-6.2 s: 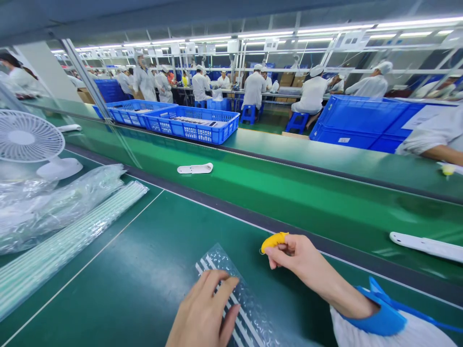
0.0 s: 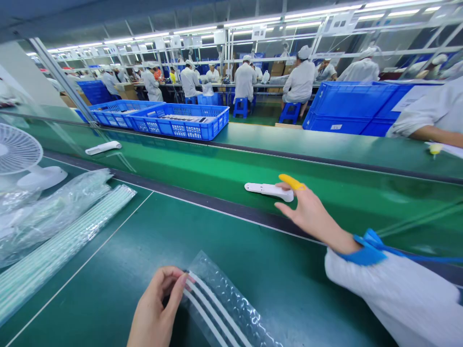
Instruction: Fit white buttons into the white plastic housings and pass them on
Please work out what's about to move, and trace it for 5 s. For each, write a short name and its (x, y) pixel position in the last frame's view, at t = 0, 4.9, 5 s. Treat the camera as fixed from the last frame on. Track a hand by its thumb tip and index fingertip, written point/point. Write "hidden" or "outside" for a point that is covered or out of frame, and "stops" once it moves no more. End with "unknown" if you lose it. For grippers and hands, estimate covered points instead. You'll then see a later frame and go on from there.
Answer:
clear plastic sheet with white strips: (221, 307) (222, 296) (222, 296)
white plastic housing: (269, 191) (426, 230) (426, 230)
right hand: (277, 206)/(273, 194) (244, 263)/(243, 269) (244, 265)/(243, 270)

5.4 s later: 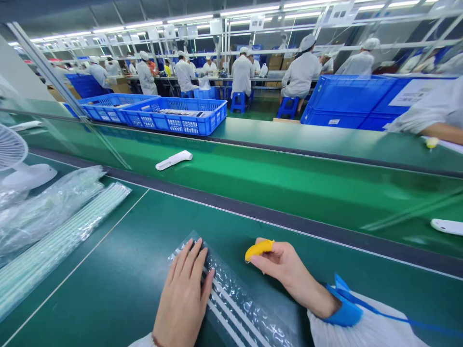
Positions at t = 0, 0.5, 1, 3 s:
white plastic housing: (174, 160) (174, 160) (174, 160) (255, 288)
right hand: (249, 258)/(248, 263) (250, 259)/(246, 263) (249, 256)/(247, 263) (276, 271)/(274, 284)

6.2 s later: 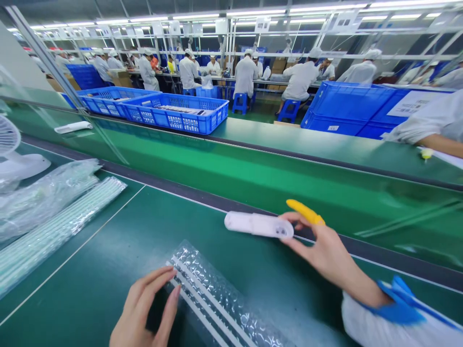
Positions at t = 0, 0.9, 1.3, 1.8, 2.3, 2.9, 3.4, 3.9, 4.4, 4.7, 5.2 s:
clear plastic sheet with white strips: (217, 301) (215, 303) (212, 297) (227, 287) (225, 285) (215, 287) (217, 299) (212, 307) (215, 310) stops
white plastic housing: (259, 226) (360, 227) (360, 227) (360, 227) (360, 227) (360, 227) (360, 227) (360, 227) (360, 227) hidden hidden
left hand: (179, 288)/(177, 268) (167, 257)/(161, 256) (155, 248)/(160, 247) (240, 299)/(239, 298) (238, 296)/(238, 297) (173, 243)/(182, 246) (188, 246)/(190, 252) (196, 249)/(198, 256) (200, 252)/(201, 262) (202, 255)/(203, 265) (203, 261)/(206, 269)
right hand: (287, 234)/(283, 222) (253, 280)/(245, 285) (252, 306)/(256, 298) (255, 288)/(258, 270) (251, 290)/(251, 265) (254, 309)/(269, 303) (224, 255)/(214, 248) (202, 247)/(195, 243) (208, 252)/(204, 259) (212, 254)/(208, 255) (215, 257)/(210, 259)

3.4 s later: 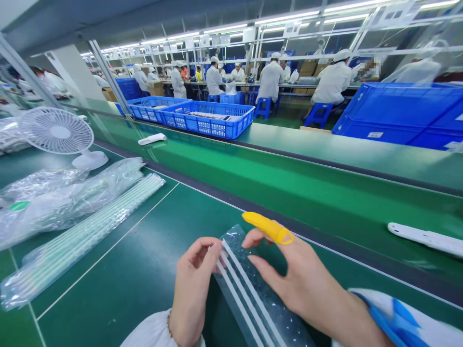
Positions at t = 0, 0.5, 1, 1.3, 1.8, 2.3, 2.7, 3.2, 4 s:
clear plastic sheet with white strips: (250, 293) (247, 299) (247, 303) (248, 305) (246, 307) (244, 307) (245, 308) (246, 313) (245, 295)
left hand: (224, 239)/(224, 245) (231, 243)/(232, 250) (234, 247)/(235, 257) (235, 250)/(236, 260) (236, 255)/(238, 264) (236, 257)/(237, 264) (238, 255)/(238, 266) (240, 263)/(240, 271) (210, 233)/(203, 229)
right hand: (259, 252)/(250, 244) (237, 242)/(231, 237) (241, 248)/(237, 254) (244, 251)/(242, 251) (247, 254)/(243, 254) (249, 258)/(243, 255) (248, 258)/(243, 258) (252, 265)/(244, 277) (269, 280)/(264, 286)

